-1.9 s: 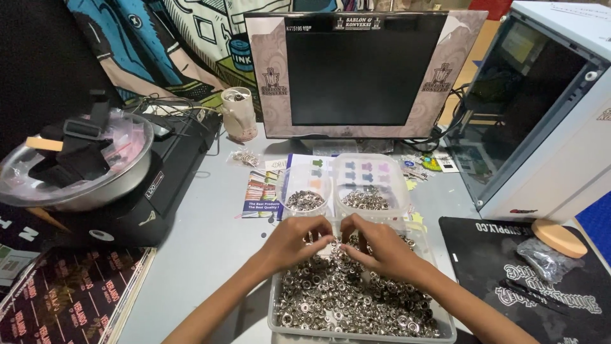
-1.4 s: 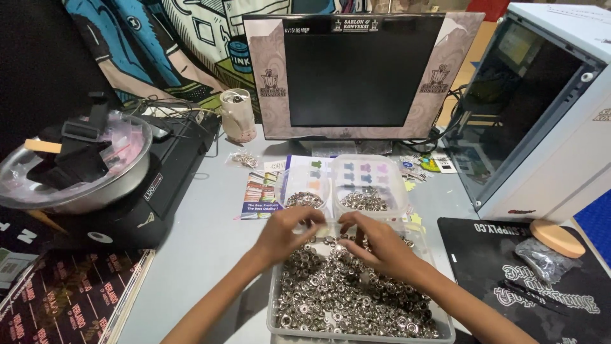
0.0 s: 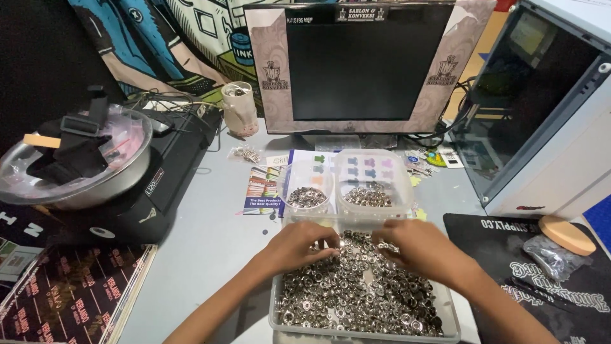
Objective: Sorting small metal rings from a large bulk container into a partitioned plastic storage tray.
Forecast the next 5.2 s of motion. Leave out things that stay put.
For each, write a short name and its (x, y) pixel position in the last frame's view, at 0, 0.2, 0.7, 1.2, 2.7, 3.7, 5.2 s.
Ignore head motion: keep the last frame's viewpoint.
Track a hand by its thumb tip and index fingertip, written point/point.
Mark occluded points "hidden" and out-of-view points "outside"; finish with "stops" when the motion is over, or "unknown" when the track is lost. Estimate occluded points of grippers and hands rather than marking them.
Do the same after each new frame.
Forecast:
small silver metal ring: hidden hidden (345, 273) (341, 244) (341, 244) (299, 187) hidden
left hand: (334, 253)/(333, 250) (334, 253)/(335, 249) (334, 250)/(336, 246) (334, 244)/(335, 242) (337, 246)/(336, 238) (300, 189)/(294, 185) (339, 250)/(337, 241)
right hand: (385, 246)/(375, 239) (394, 267)/(394, 257) (345, 277)/(347, 280) (347, 249)/(344, 244) (351, 252)/(349, 246) (346, 305)/(333, 286) (347, 245)/(347, 241)

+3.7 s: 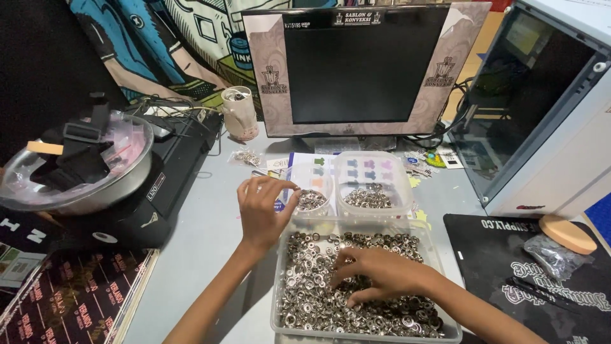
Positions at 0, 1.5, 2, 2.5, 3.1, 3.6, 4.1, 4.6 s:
small silver metal ring: hidden (344, 244) (321, 222) hidden hidden hidden hidden hidden
small silver metal ring: hidden hidden hidden hidden (370, 263) (341, 237) stops
left hand: (300, 192)/(294, 188) (339, 252)/(337, 244) (321, 225)/(324, 220) (324, 218)/(319, 190) (327, 227)/(329, 215) (337, 242)/(338, 233) (339, 244)/(337, 240) (338, 244)/(337, 241)
right hand: (346, 308)/(334, 288) (347, 248)/(347, 244) (340, 279)/(344, 280) (343, 332)/(317, 322) (381, 262)/(380, 267) (354, 243)/(344, 238) (352, 250)/(341, 241) (348, 245)/(338, 243)

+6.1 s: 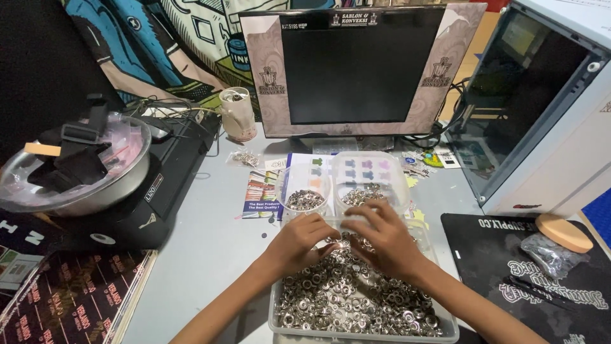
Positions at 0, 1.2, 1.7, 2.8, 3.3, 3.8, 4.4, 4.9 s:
small silver metal ring: hidden (342, 262) (340, 240) (341, 243) (359, 200) hidden hidden hidden
small silver metal ring: hidden hidden hidden hidden hidden hidden (341, 282) (337, 246)
left hand: (338, 244)/(336, 239) (336, 247)/(339, 243) (334, 240)/(336, 238) (333, 243)/(334, 241) (330, 253)/(329, 248) (331, 253)/(331, 251) (332, 253)/(331, 251) (330, 248)/(330, 242)
right hand: (348, 235)/(340, 227) (344, 269)/(341, 269) (350, 248)/(341, 243) (349, 247)/(340, 242) (366, 220)/(357, 201) (376, 263)/(383, 235) (341, 287)/(338, 287) (346, 249)/(340, 243)

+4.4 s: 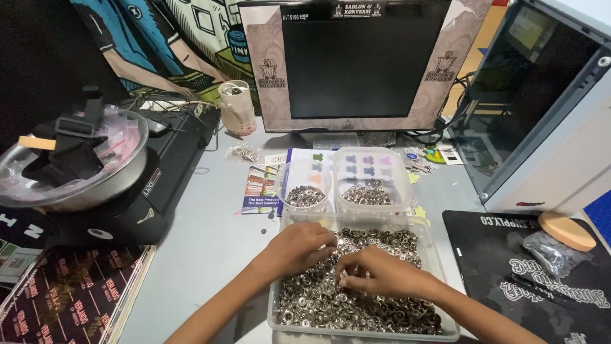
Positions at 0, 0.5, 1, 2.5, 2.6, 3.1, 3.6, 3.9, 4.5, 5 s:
small silver metal ring: (341, 280) (337, 243) (340, 248) (301, 192) hidden hidden hidden hidden hidden hidden
left hand: (332, 250)/(331, 248) (330, 246)/(331, 239) (335, 250)/(332, 246) (302, 195)/(297, 186) (310, 203)/(306, 191) (336, 241)/(338, 232) (336, 245)/(332, 243) (330, 264)/(329, 257) (327, 278)/(330, 273) (328, 279)/(332, 270)
right hand: (341, 285)/(338, 285) (347, 247)/(340, 241) (347, 251)/(343, 245) (348, 276)/(329, 265) (343, 277)/(334, 271) (349, 246)/(345, 239) (347, 246)/(340, 241) (352, 240)/(344, 238) (354, 236)/(348, 214) (344, 257)/(334, 256)

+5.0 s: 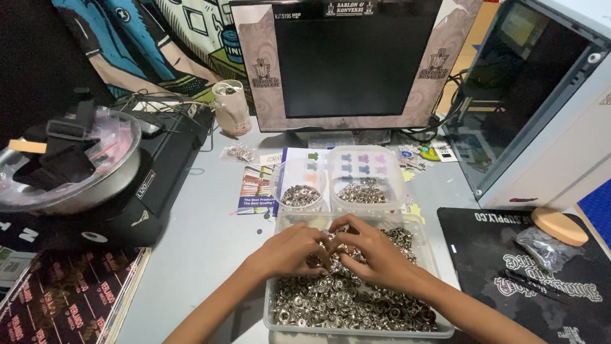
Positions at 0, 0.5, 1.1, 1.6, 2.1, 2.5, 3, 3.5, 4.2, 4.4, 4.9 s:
small silver metal ring: hidden (331, 252) (334, 243) (367, 202) hidden hidden hidden hidden hidden hidden hidden
small silver metal ring: hidden hidden hidden hidden hidden hidden hidden hidden hidden (334, 264) (361, 201)
left hand: (324, 277)/(328, 269) (324, 272)/(323, 265) (329, 246)/(329, 244) (329, 255)/(328, 248) (318, 236)/(330, 227) (323, 239)/(331, 232) (325, 246)/(327, 245) (323, 246)/(330, 243) (323, 247)/(330, 247) (322, 256)/(328, 248) (317, 263)/(319, 257)
right hand: (340, 256)/(329, 255) (340, 255)/(330, 251) (341, 248)/(338, 241) (371, 207)/(361, 198) (331, 323)/(311, 315) (378, 287)/(370, 292) (374, 249)/(355, 246) (344, 280)/(337, 279) (340, 277)/(343, 276) (339, 275)/(346, 276) (367, 208)/(361, 202)

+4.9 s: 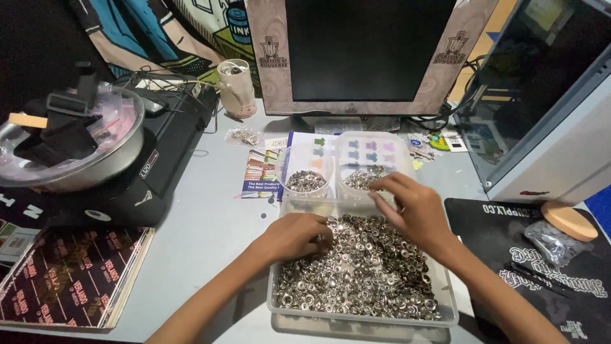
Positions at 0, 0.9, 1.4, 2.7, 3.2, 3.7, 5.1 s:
small silver metal ring: hidden (359, 265) (342, 240) (340, 231) (380, 181) hidden hidden
left hand: (322, 250)/(324, 245) (326, 250)/(329, 245) (336, 243)/(335, 241) (330, 245)/(336, 236) (320, 252)/(325, 246) (321, 248)/(327, 243) (337, 246)/(335, 241)
right hand: (376, 197)/(370, 191) (362, 276)/(371, 271) (350, 242)/(343, 236) (348, 236)/(338, 232) (380, 189)/(379, 176) (384, 246)/(380, 229) (347, 241)/(346, 240)

